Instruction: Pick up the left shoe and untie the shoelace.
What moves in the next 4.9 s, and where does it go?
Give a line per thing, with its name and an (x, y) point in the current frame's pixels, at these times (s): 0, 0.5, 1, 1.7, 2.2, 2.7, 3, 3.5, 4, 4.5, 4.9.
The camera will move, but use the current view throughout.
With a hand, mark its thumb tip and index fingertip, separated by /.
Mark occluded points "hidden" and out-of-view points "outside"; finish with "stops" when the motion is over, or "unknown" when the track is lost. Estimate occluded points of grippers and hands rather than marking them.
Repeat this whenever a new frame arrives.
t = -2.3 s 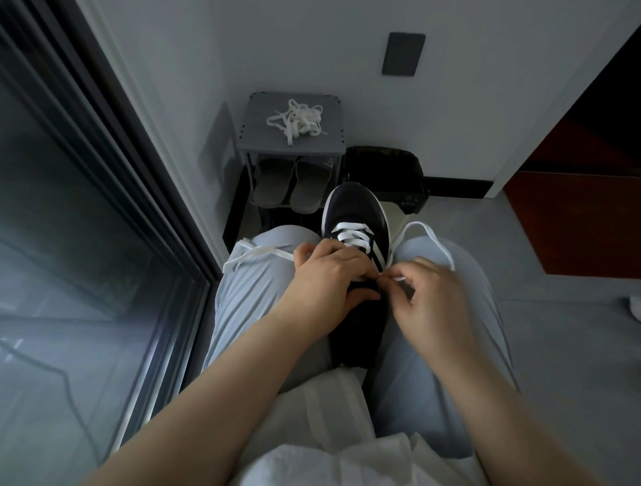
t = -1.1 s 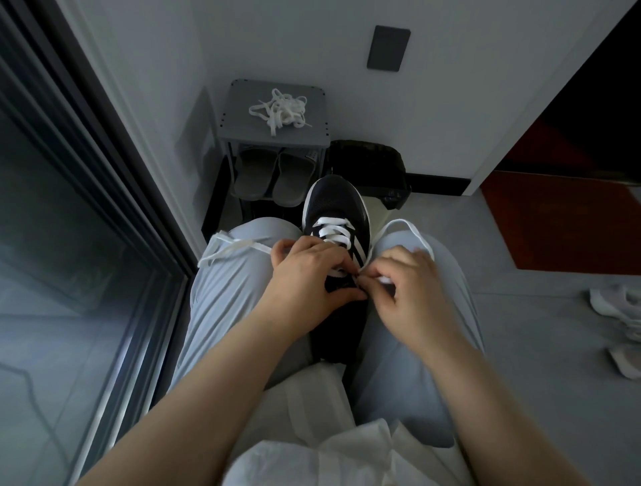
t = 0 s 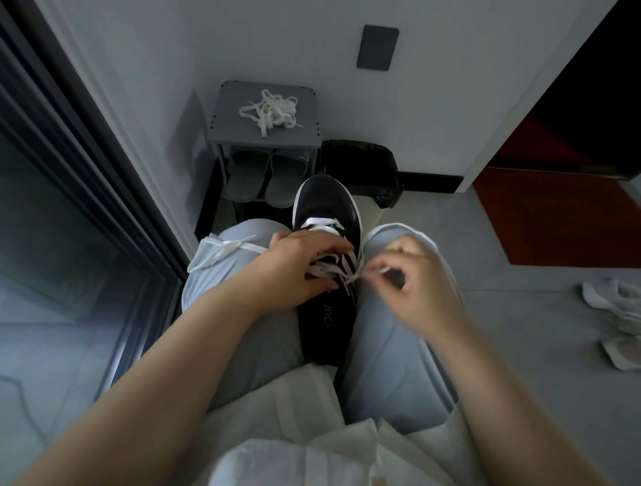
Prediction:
white shoelace: (335, 261) (324, 251) (326, 253) (333, 252) (330, 250) (328, 252) (329, 251) (329, 252) (326, 251) (345, 255) (339, 249)
left hand: (337, 283)/(352, 247) (319, 266)/(313, 266) (315, 251)/(313, 258) (278, 223)/(289, 211) (181, 171)/(180, 180) (212, 211)/(240, 168) (320, 253)/(318, 250) (310, 258)/(308, 261) (229, 196)/(219, 191) (339, 256)/(346, 255) (327, 253)/(339, 241)
right hand: (362, 266)/(363, 271) (322, 264)/(332, 267) (321, 266)/(331, 268) (367, 242)/(362, 236) (388, 221)/(395, 211) (369, 250)/(362, 257) (376, 233)/(380, 241) (347, 268)/(345, 266) (334, 268)/(339, 261) (362, 241)/(358, 243) (348, 275)/(347, 251)

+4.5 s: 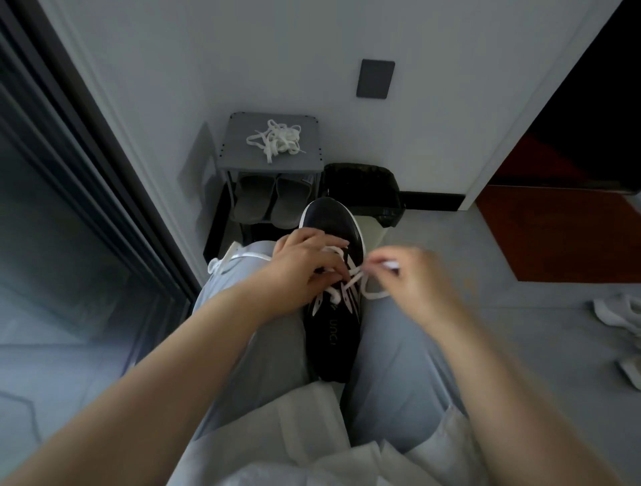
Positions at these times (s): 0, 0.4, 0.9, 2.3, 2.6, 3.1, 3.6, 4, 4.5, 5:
white shoelace: (347, 275) (340, 269) (331, 266) (335, 261) (329, 263) (329, 261) (326, 262) (326, 262) (334, 262) (328, 261)
left hand: (340, 276)/(347, 274) (329, 272)/(341, 261) (319, 258)/(313, 260) (331, 258)/(328, 267) (285, 252)/(285, 233) (269, 217)/(285, 223) (258, 232)/(246, 235) (147, 194)/(152, 209) (309, 265)/(319, 263) (272, 229)/(265, 231)
right hand: (363, 261)/(359, 262) (350, 293)/(349, 270) (374, 263)/(385, 272) (340, 266)/(342, 259) (373, 221)/(378, 226) (393, 194)/(405, 238) (342, 285)/(344, 269) (412, 235)/(415, 235) (410, 225)/(405, 229) (344, 277)/(351, 279)

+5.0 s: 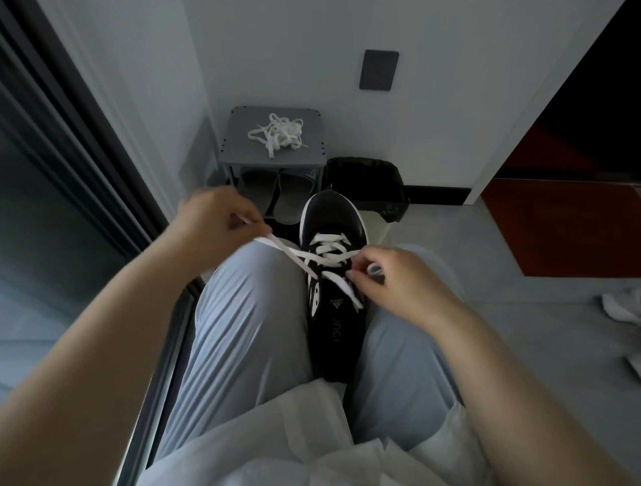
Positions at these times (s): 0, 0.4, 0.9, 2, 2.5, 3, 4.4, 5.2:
white shoelace: (330, 257) (331, 256) (332, 254) (328, 250) (323, 248) (344, 256) (337, 253) (333, 249)
left hand: (273, 225)/(266, 227) (211, 211)/(219, 205) (330, 265)/(316, 266) (307, 273)/(305, 275) (301, 275)/(313, 274) (337, 264)/(341, 255) (334, 249)/(325, 251) (269, 188)/(262, 188)
right hand: (346, 273)/(353, 275) (358, 271)/(361, 277) (350, 277)/(354, 279) (316, 283)/(317, 280) (311, 278)/(311, 279) (349, 275)/(351, 269) (334, 240)/(339, 247) (406, 180)/(391, 205)

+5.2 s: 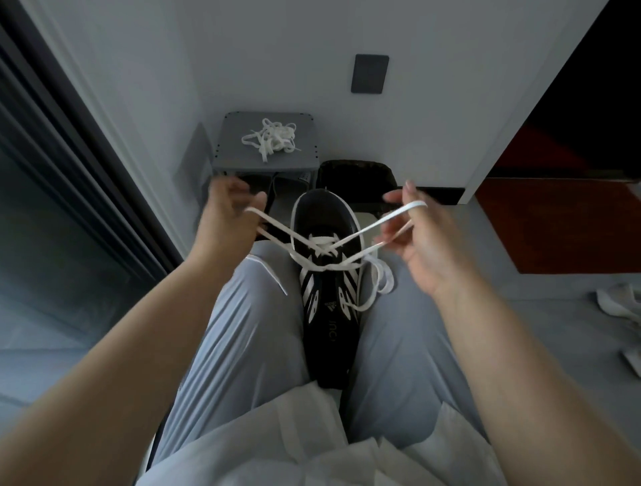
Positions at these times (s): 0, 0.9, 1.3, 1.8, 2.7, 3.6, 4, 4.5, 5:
white shoelace: (325, 252) (320, 252) (333, 251) (331, 249) (321, 251) (326, 248) (322, 249) (327, 247) (342, 247)
left hand: (261, 192)/(255, 192) (155, 177)/(153, 178) (315, 262)/(323, 262) (313, 270)/(303, 271) (191, 177)/(186, 160) (314, 248)/(304, 249) (302, 256)/(287, 274) (329, 250)/(323, 241) (334, 254)/(327, 259)
right hand: (395, 181)/(381, 206) (329, 260)/(347, 262) (426, 179)/(417, 196) (355, 240)/(360, 256) (364, 236)/(367, 245) (341, 253)/(348, 260) (352, 255)/(353, 262) (341, 258)/(349, 257) (378, 241)/(384, 254)

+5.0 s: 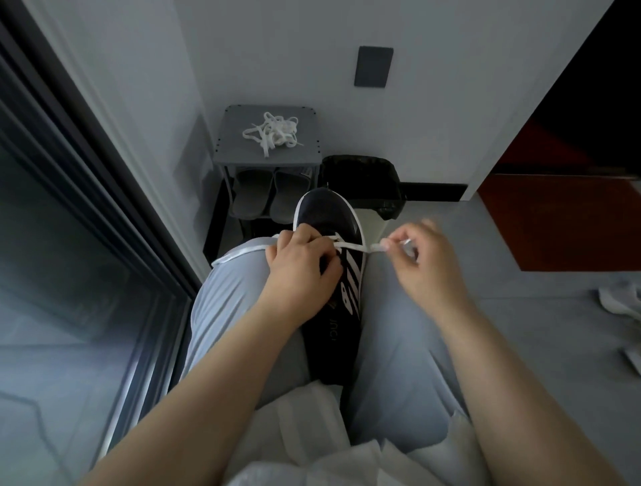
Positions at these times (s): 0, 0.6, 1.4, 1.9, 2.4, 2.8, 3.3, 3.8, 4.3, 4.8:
white shoelace: (346, 245) (325, 248) (341, 243) (334, 243) (327, 243) (317, 244) (324, 241) (327, 246) (331, 245) (323, 245)
left hand: (338, 251)/(331, 256) (318, 245)/(312, 240) (328, 237)/(328, 239) (301, 228)/(300, 210) (260, 233)/(244, 234) (205, 176)/(222, 187) (175, 186)/(154, 142) (297, 233)/(317, 246) (300, 242)/(297, 239) (124, 174)/(135, 162)
right hand: (382, 239)/(389, 252) (321, 248)/(334, 247) (353, 201)/(353, 211) (398, 182)/(393, 203) (456, 187)/(468, 191) (331, 240)/(342, 242) (428, 188)/(432, 195) (346, 254)/(350, 251) (412, 189)/(413, 196) (349, 248)/(355, 251)

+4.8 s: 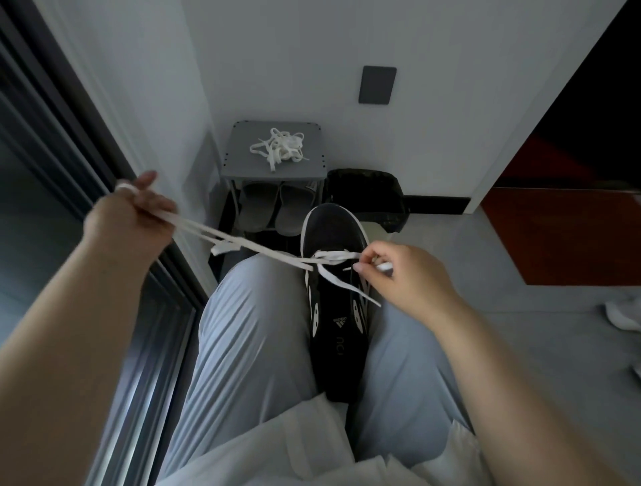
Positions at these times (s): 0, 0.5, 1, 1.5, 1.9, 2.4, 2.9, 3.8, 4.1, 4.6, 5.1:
white shoelace: (329, 260) (334, 258) (332, 259) (320, 257) (310, 258) (324, 255) (317, 255) (332, 256) (336, 249) (376, 229) (323, 174)
left hand: (138, 189)/(149, 178) (314, 263)/(320, 247) (302, 257)/(297, 258) (288, 257)/(289, 264) (227, 224)/(231, 226) (317, 262)/(305, 264) (283, 255)/(293, 265) (335, 255)/(337, 238) (337, 252)/(337, 234) (370, 236)/(374, 260) (327, 23)/(337, 27)
right hand: (355, 263)/(360, 265) (360, 261)/(365, 264) (351, 266)/(359, 264) (321, 269)/(313, 266) (310, 278)/(310, 270) (318, 276)/(319, 269) (315, 267)/(314, 264) (332, 247)/(334, 253) (329, 227)/(352, 244) (385, 103)/(411, 115) (308, 225)/(309, 214)

